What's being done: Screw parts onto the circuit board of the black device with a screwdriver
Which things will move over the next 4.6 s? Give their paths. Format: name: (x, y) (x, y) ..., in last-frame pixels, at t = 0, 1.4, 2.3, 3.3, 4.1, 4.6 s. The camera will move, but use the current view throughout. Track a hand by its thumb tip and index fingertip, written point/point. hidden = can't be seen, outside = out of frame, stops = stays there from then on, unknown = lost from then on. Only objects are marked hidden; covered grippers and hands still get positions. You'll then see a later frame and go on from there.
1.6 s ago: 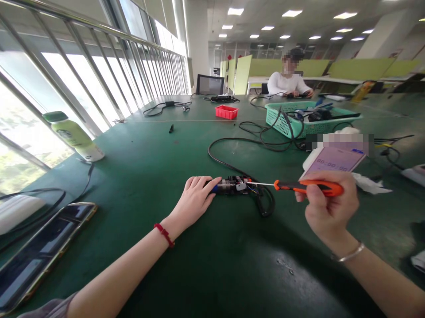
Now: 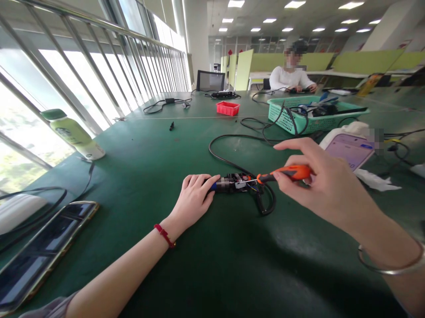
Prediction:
left hand: (212, 190)/(220, 177) (212, 192)/(218, 178) (213, 192)/(218, 176) (213, 193)/(217, 177) (211, 190)/(206, 182) (211, 188)/(208, 181)
right hand: (275, 176)/(275, 158) (275, 167)/(275, 164) (271, 171)/(278, 153) (276, 175)/(283, 161) (269, 177)/(274, 166) (271, 175)/(274, 170)

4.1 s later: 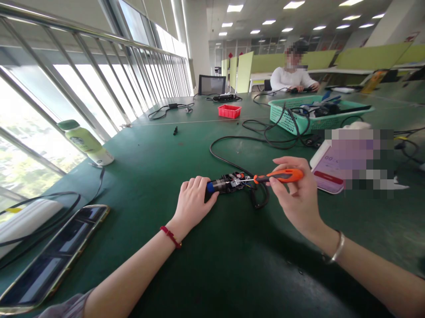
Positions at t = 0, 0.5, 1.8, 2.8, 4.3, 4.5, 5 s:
orange and black screwdriver: (271, 178) (272, 177) (280, 188) (280, 185) (279, 189) (278, 187) (277, 184)
right hand: (270, 179)/(275, 169) (272, 177)/(276, 172) (281, 191)/(288, 180) (281, 187)/(288, 176) (280, 187)/(275, 187) (281, 188)/(284, 177) (280, 189)/(288, 176)

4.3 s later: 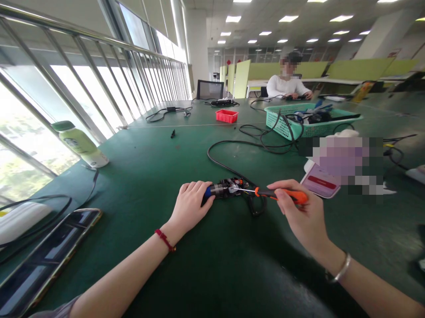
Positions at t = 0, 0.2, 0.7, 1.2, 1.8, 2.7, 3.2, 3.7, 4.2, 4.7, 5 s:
orange and black screwdriver: (274, 194) (274, 192) (273, 189) (272, 192) (273, 199) (284, 186) (282, 189) (281, 186) (281, 187) (282, 191) (281, 191)
right hand: (275, 192)/(271, 192) (276, 193)/(279, 182) (275, 194)/(282, 181) (272, 198)/(277, 185) (271, 198)/(271, 197) (282, 182)/(283, 184) (286, 180)/(279, 186) (281, 183)/(285, 180) (283, 186)/(289, 176) (281, 187)/(286, 180) (280, 190)/(289, 181)

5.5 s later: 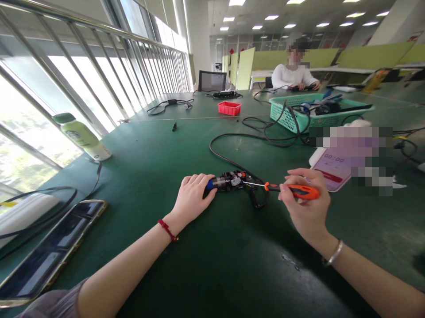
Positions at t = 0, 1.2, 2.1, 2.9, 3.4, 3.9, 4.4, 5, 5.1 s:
right hand: (280, 187)/(290, 178) (285, 182)/(291, 176) (283, 184)/(291, 176) (286, 180)/(290, 177) (285, 180)/(293, 172) (284, 180)/(290, 173) (283, 183)/(279, 179) (274, 189)/(285, 175) (275, 188)/(285, 173)

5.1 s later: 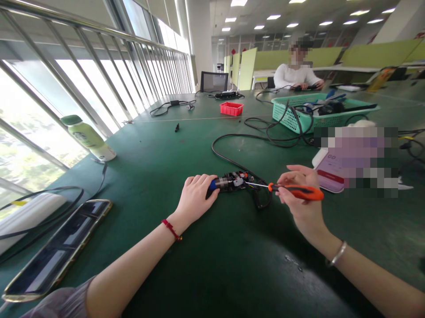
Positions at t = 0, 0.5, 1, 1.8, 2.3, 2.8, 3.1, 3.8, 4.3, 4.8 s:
orange and black screwdriver: (287, 189) (287, 194) (287, 193) (285, 196) (284, 197) (249, 242) (249, 253) (250, 238) (248, 234) (272, 187)
black corded device with blue band: (222, 184) (222, 184) (222, 184) (222, 184) (222, 183) (223, 183) (221, 186) (105, 172) (106, 171) (206, 186)
left hand: (217, 189)/(217, 179) (218, 189)/(217, 180) (218, 189)/(217, 179) (218, 189)/(217, 179) (217, 189)/(217, 179) (218, 189)/(217, 178) (220, 192)/(213, 187) (114, 176)/(95, 177) (112, 175)/(94, 174) (200, 192)/(197, 182)
right hand: (278, 189)/(288, 174) (279, 188)/(286, 180) (280, 187)/(283, 182) (281, 189)/(288, 179) (281, 191)/(287, 178) (243, 255)/(247, 250) (245, 272)/(248, 262) (251, 257)/(245, 250) (250, 249)/(243, 243) (262, 198)/(260, 187)

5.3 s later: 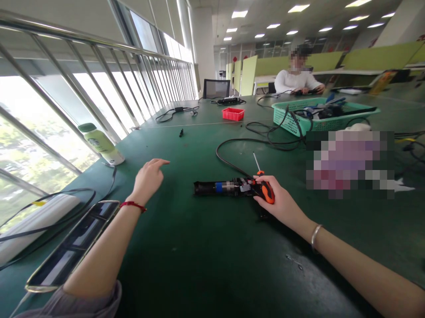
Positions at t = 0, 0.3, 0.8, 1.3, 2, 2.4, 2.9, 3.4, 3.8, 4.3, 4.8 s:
orange and black screwdriver: (264, 183) (265, 182) (265, 183) (262, 183) (253, 180) (255, 179) (256, 179) (256, 179) (254, 181) stops
black corded device with blue band: (228, 188) (228, 188) (228, 188) (228, 188) (222, 185) (223, 184) (224, 184) (223, 185) (224, 184) stops
small black screw: hidden hidden hidden hidden (224, 212) (224, 212) (224, 212) (227, 200) (229, 191) hidden hidden
left hand: (161, 173)/(172, 165) (148, 186)/(159, 173) (152, 189)/(155, 191) (224, 221)/(229, 222) (215, 204)/(221, 197) (231, 182)/(237, 179) (236, 184)/(240, 184) (222, 216)/(221, 212) (223, 205)/(226, 209) (236, 196)/(241, 194) (238, 195)/(243, 192)
right hand: (257, 198)/(257, 184) (257, 199)/(258, 184) (257, 200)/(257, 184) (255, 197)/(254, 184) (247, 192)/(246, 184) (249, 193)/(247, 182) (250, 193)/(248, 182) (250, 194)/(248, 182) (249, 197)/(249, 188) stops

